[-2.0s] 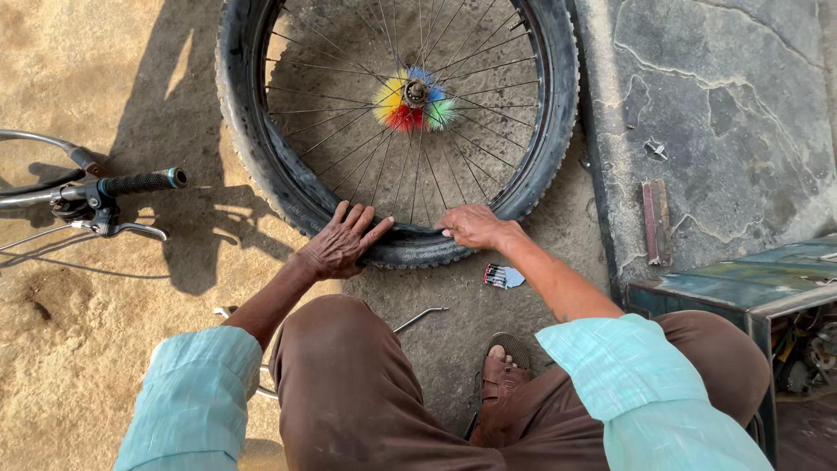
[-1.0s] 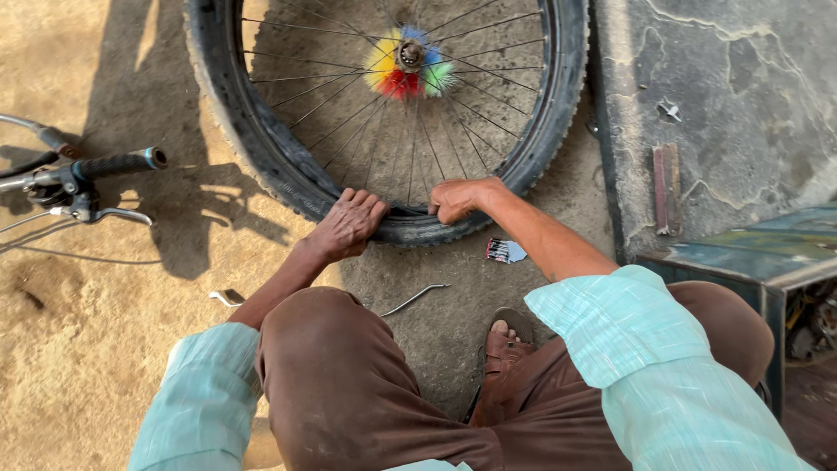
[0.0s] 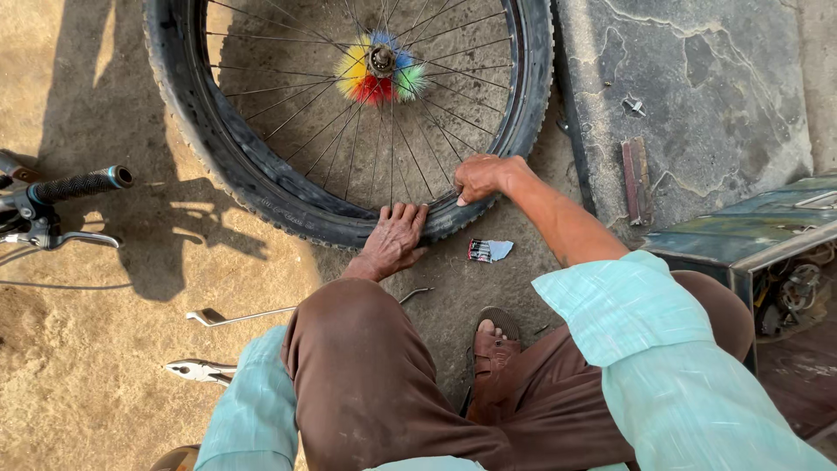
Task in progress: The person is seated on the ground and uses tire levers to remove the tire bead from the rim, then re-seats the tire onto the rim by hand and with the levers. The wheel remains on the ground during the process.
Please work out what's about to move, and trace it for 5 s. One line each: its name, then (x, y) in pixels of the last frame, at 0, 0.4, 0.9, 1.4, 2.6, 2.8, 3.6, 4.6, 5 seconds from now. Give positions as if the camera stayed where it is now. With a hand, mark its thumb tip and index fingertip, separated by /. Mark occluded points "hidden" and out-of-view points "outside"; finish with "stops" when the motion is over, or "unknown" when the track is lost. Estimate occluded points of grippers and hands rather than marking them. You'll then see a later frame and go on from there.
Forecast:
left hand: (425, 254)/(423, 205) (420, 244)/(413, 203) (324, 193)/(287, 195) (289, 180)/(254, 187) (268, 160)/(250, 159) (281, 167)/(237, 190) (348, 238)/(338, 231) (322, 245)/(345, 209) (328, 248)/(350, 223)
right hand: (463, 206)/(462, 194) (449, 207)/(449, 198) (376, 213)/(371, 202) (350, 215)/(343, 203) (296, 186)/(291, 161) (320, 186)/(311, 169) (342, 200)/(345, 181) (417, 225)/(405, 215) (422, 243)/(403, 223)

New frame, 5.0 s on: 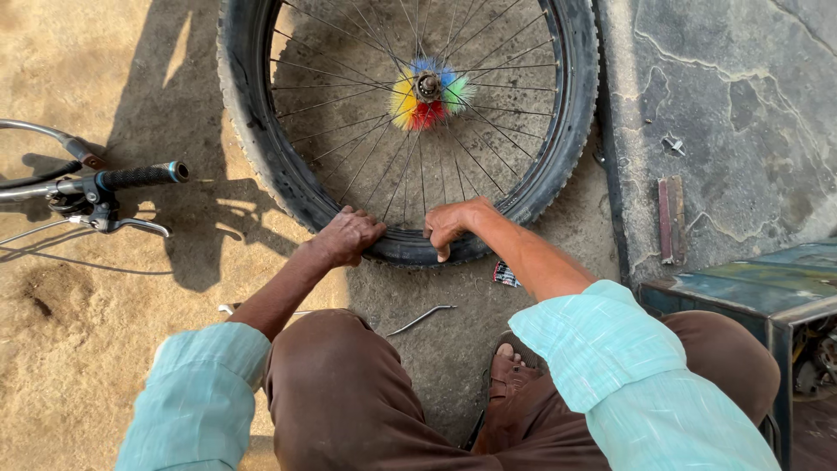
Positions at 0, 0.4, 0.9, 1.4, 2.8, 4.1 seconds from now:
left hand: (354, 256)/(378, 233) (359, 252)/(374, 228) (359, 254)/(384, 219) (353, 242)/(370, 219) (346, 197)/(313, 202) (338, 189)/(303, 205)
right hand: (447, 260)/(430, 238) (440, 254)/(428, 243) (453, 247)/(441, 238) (434, 255)/(428, 238) (395, 231)/(383, 227) (287, 117)/(284, 130)

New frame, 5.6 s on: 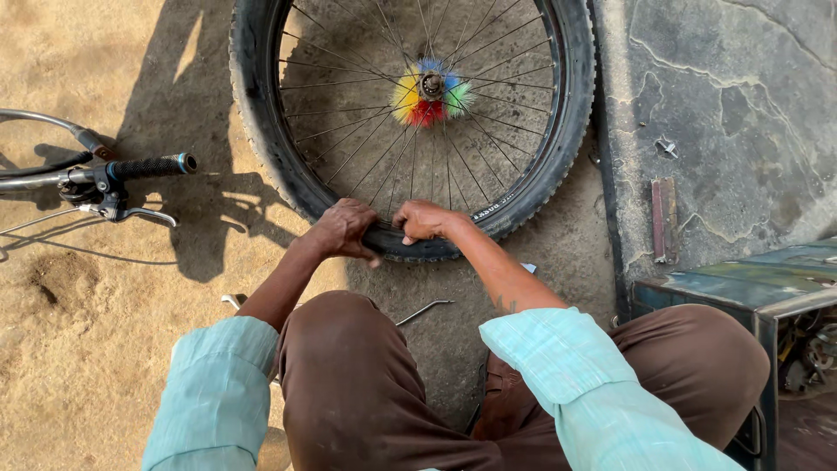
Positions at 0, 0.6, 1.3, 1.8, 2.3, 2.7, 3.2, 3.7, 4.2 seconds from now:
bicycle wheel with black tire and colorful hub brush: (430, 88) (431, 92) (430, 93) (421, 88) (438, 89) (449, 88) stops
left hand: (382, 253)/(368, 225) (414, 233)/(404, 227) (418, 234)/(413, 226) (264, 157)/(232, 141) (331, 184)/(270, 187) (340, 183)/(311, 192) (323, 169)/(318, 165) (328, 174)/(313, 171) (318, 163)/(297, 159)
right hand: (404, 241)/(394, 232) (456, 242)/(455, 232) (510, 184)/(520, 172) (349, 228)/(352, 211) (435, 240)/(431, 231) (383, 228)/(378, 214) (362, 217)/(349, 202) (341, 207)/(333, 190) (364, 191)/(358, 168)

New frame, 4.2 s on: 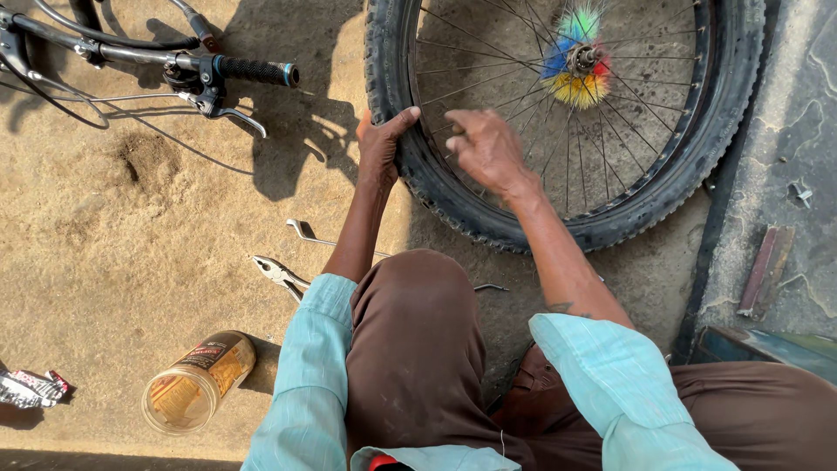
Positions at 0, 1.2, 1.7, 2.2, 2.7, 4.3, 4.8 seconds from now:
bicycle wheel with black tire and colorful hub brush: (581, 60) (580, 56) (584, 61) (583, 63) (575, 79) hidden (811, 199)
left hand: (412, 109)/(389, 100) (413, 94)/(401, 93) (423, 113)/(418, 105) (425, 127)/(417, 113) (421, 60)/(369, 50) unknown
right hand: (450, 152)/(449, 125) (492, 225)/(494, 202) (409, 77)/(431, 50) (397, 85)/(421, 71) (408, 154)/(424, 136) outside/(539, 467) (663, 392)/(658, 381)

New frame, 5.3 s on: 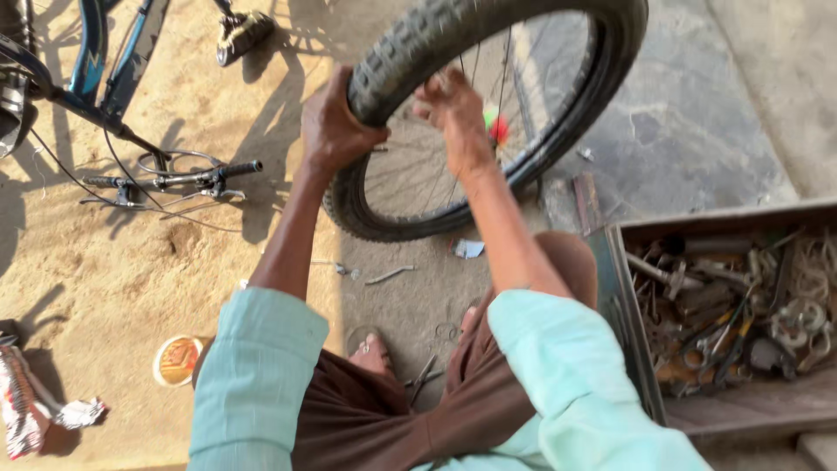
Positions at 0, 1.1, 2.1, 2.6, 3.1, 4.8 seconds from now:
bicycle wheel with black tire and colorful hub brush: (487, 120) hidden (464, 121) (463, 124) (457, 123) (446, 137)
right hand: (425, 72)/(427, 66) (384, 142)/(391, 123) (352, 88)/(365, 66) (333, 97)/(345, 87) (320, 94)/(332, 85) (386, 67)/(394, 49)

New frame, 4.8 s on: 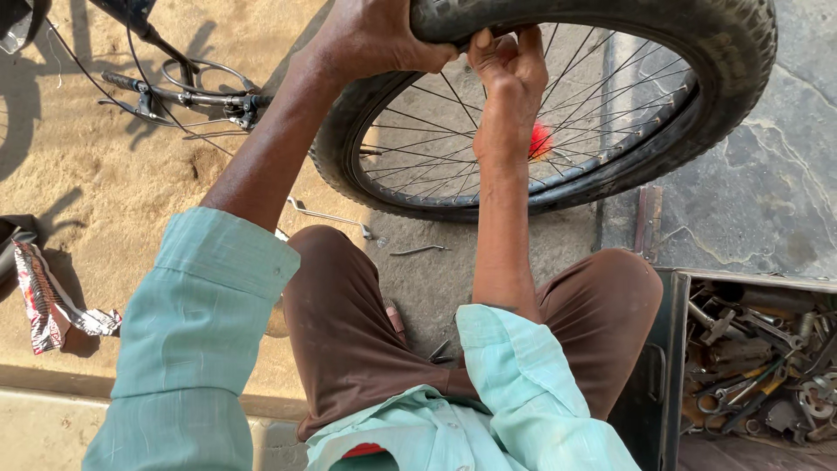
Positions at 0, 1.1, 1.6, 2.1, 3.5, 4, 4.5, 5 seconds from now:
bicycle wheel with black tire and colorful hub brush: (526, 137) (555, 130) (552, 120) (555, 124) (552, 118) (557, 115) (552, 115) (552, 94)
right hand: (479, 40)/(494, 15) (406, 84)/(427, 63) (439, 137)/(435, 125) (437, 127)/(423, 121) (437, 133)/(424, 132) (458, 143)/(446, 138) (384, 177)/(401, 182) (554, 28)/(543, 7)

